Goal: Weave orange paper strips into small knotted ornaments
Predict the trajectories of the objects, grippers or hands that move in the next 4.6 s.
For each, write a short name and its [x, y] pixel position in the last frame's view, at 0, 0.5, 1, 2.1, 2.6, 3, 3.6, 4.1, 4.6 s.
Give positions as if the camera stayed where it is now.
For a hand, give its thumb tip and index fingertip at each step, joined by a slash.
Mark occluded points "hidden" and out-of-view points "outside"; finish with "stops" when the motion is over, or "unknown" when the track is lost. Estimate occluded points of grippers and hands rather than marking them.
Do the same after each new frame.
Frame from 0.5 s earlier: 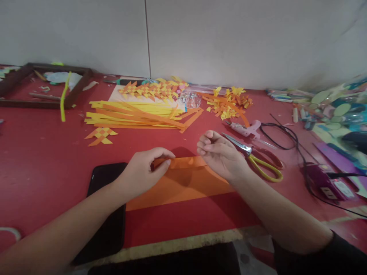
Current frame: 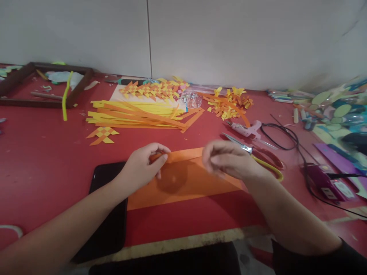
long orange paper strip: [192, 154] [195, 153] [193, 152] [199, 154] [196, 146] [198, 154] [202, 147] [188, 163] [183, 163]
left hand: [168, 155]/[168, 154] [171, 156]/[170, 156] [171, 153]/[167, 147] [168, 153]/[169, 149] [129, 172]/[116, 152] [131, 170]/[124, 155] [170, 151]/[161, 150] [169, 164]/[171, 162] [173, 163]/[175, 163]
right hand: [208, 159]/[206, 162] [204, 143]/[202, 138] [207, 143]/[206, 141] [193, 157]/[189, 150] [201, 149]/[195, 147] [201, 153]/[194, 150] [214, 147]/[205, 135] [190, 176]/[184, 161] [187, 170]/[184, 167]

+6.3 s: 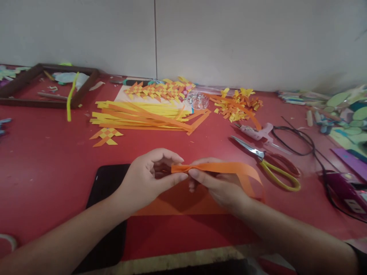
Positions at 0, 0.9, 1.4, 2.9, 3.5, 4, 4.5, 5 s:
long orange paper strip: [231, 167] [232, 168] [234, 168] [235, 162] [235, 162] [241, 147] [230, 157] [228, 154]
left hand: [187, 174]/[180, 164] [184, 171]/[178, 170] [186, 172]/[179, 173] [186, 173]/[184, 164] [183, 174]/[177, 164] [168, 150]/[158, 143] [187, 182]/[178, 171] [187, 175]/[180, 168]
right hand: [190, 170]/[188, 168] [187, 167]/[186, 174] [189, 169]/[188, 178] [187, 170]/[192, 181] [186, 171]/[192, 185] [202, 152]/[205, 161] [186, 174]/[188, 180] [186, 171]/[191, 180]

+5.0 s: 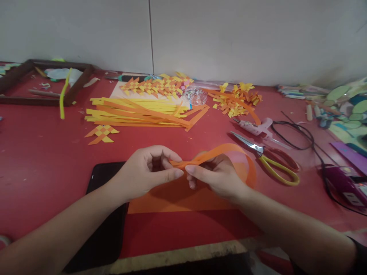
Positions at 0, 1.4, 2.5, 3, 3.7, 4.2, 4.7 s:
long orange paper strip: [227, 149] [223, 129] [216, 138] [217, 138] [203, 141] [199, 154] [193, 158]
left hand: [184, 171]/[178, 165] [184, 176]/[175, 183] [186, 175]/[177, 185] [185, 178]/[175, 187] [188, 177]/[181, 190] [185, 180]/[176, 192] [187, 178]/[181, 189]
right hand: [183, 167]/[189, 177] [188, 166]/[192, 169] [185, 172]/[187, 173] [191, 167]/[196, 168] [187, 171]/[191, 175] [190, 166]/[197, 170] [186, 171]/[190, 173]

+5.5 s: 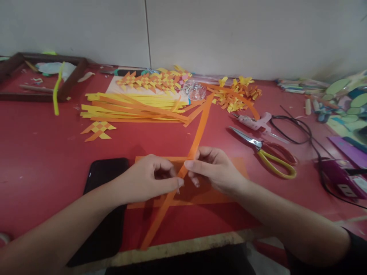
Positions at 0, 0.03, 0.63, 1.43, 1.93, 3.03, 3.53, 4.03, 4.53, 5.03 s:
long orange paper strip: [190, 159] [188, 159] [180, 178] [166, 191] [165, 198] [162, 207] [159, 206] [155, 209] [154, 210] [159, 206]
left hand: [186, 180]/[179, 190] [186, 181]/[179, 190] [186, 181]/[175, 193] [188, 171]/[184, 162] [185, 172]/[174, 177] [184, 180]/[173, 186] [183, 179]/[172, 185] [185, 173]/[183, 180] [183, 179]/[176, 188] [179, 174]/[172, 183]
right hand: [185, 164]/[194, 168] [183, 166]/[193, 170] [185, 163]/[194, 169] [187, 157]/[195, 163] [183, 162]/[192, 165] [190, 155]/[202, 160] [196, 150]/[206, 154] [189, 160]/[195, 163] [195, 151]/[201, 155] [181, 176]/[187, 172]

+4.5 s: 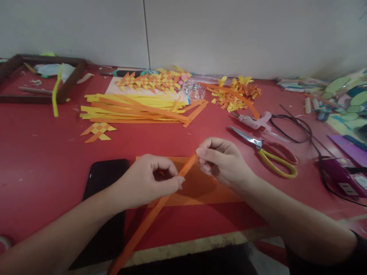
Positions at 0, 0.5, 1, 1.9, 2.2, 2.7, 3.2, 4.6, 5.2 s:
long orange paper strip: [155, 212] [160, 208] [160, 207] [216, 213] [216, 215] [217, 217] [214, 211] [178, 164] [176, 163]
left hand: [184, 179]/[177, 189] [179, 174]/[173, 184] [180, 165]/[175, 175] [185, 168]/[179, 170] [184, 175]/[179, 177] [183, 173]/[179, 180] [174, 152]/[171, 158] [168, 139]/[164, 148] [188, 172]/[185, 176]
right hand: [195, 151]/[202, 155] [182, 176]/[188, 172] [200, 140]/[203, 142] [185, 165]/[192, 174] [185, 165]/[188, 167] [187, 173]/[190, 172] [190, 170]/[192, 169] [189, 172]/[191, 172] [185, 173]/[188, 172]

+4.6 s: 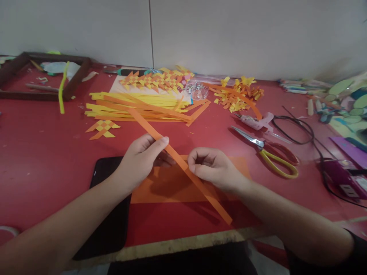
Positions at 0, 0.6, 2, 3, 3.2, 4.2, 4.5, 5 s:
long orange paper strip: [181, 162] [179, 161] [186, 180] [212, 196] [216, 213] [220, 218] stops
left hand: [172, 137]/[167, 146] [191, 170]/[188, 174] [183, 151]/[171, 164] [188, 166]/[182, 166] [190, 176]/[185, 174] [189, 175]/[185, 175] [188, 174]/[185, 177] [187, 174]/[183, 178]
right hand: [192, 170]/[193, 170] [188, 171]/[190, 170] [198, 148]/[193, 158] [189, 158]/[194, 163] [186, 163]/[187, 162] [187, 171]/[190, 170] [190, 172]/[191, 172] [189, 171]/[193, 171]

